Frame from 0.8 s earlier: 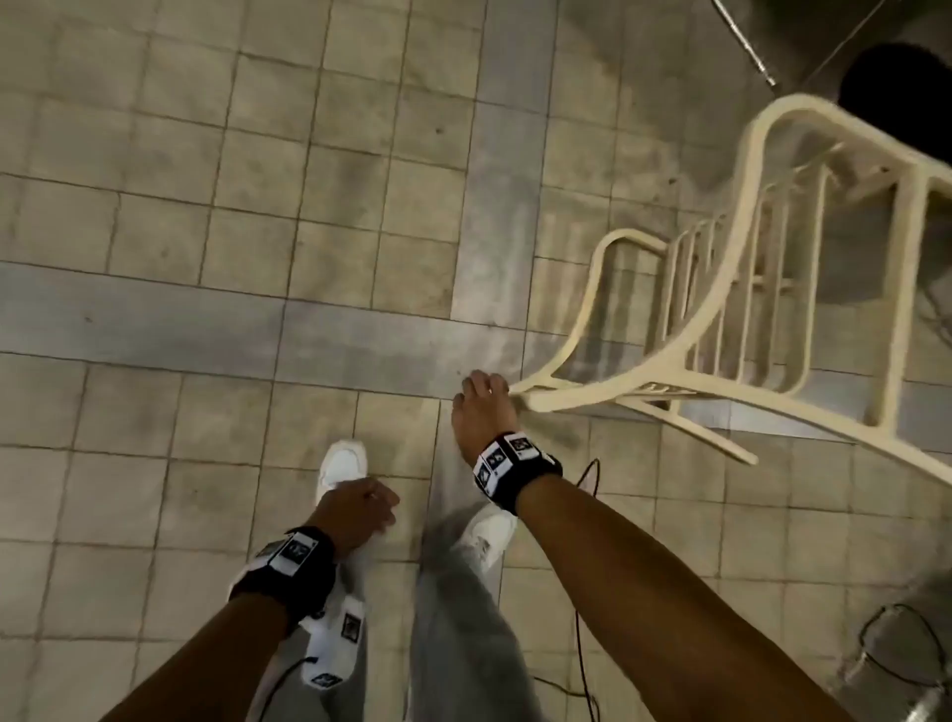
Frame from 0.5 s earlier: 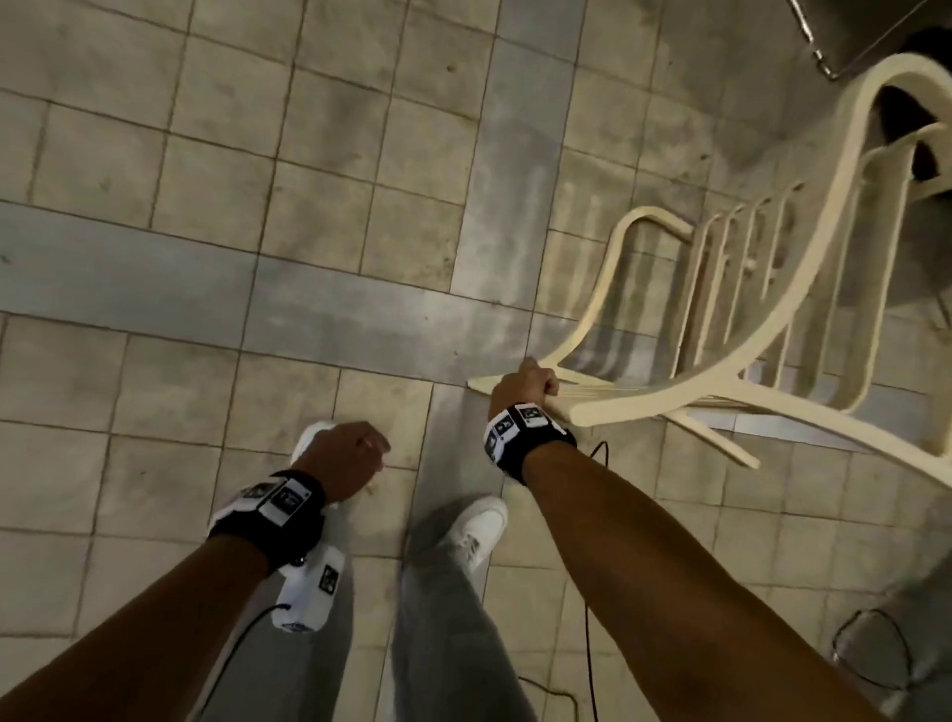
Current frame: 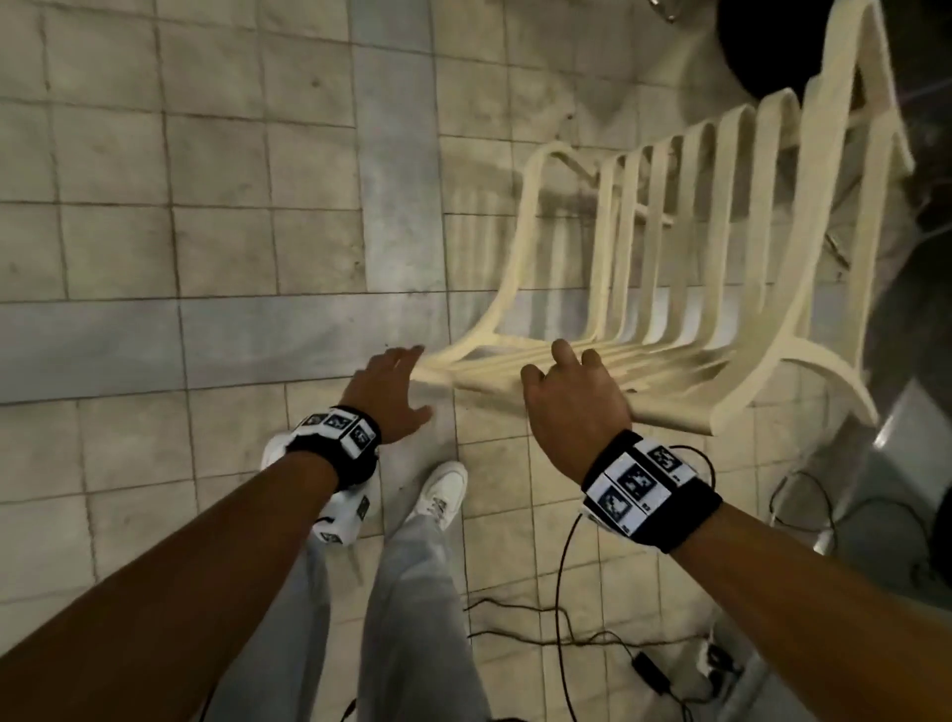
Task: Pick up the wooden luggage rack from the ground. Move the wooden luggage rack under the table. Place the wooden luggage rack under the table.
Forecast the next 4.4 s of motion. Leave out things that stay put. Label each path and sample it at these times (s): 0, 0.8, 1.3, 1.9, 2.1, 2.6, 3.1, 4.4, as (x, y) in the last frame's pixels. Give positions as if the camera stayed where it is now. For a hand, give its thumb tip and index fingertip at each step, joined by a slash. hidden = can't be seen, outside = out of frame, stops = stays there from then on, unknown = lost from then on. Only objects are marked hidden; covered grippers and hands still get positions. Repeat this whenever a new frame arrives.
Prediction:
cream slatted wooden luggage rack: (687, 275) outside outside hidden hidden hidden hidden outside
left hand: (431, 409)/(416, 350) (827, 410)/(797, 374) (793, 456)/(774, 406) unknown
right hand: (543, 398)/(544, 388) (919, 553)/outside (849, 548)/(863, 549) unknown

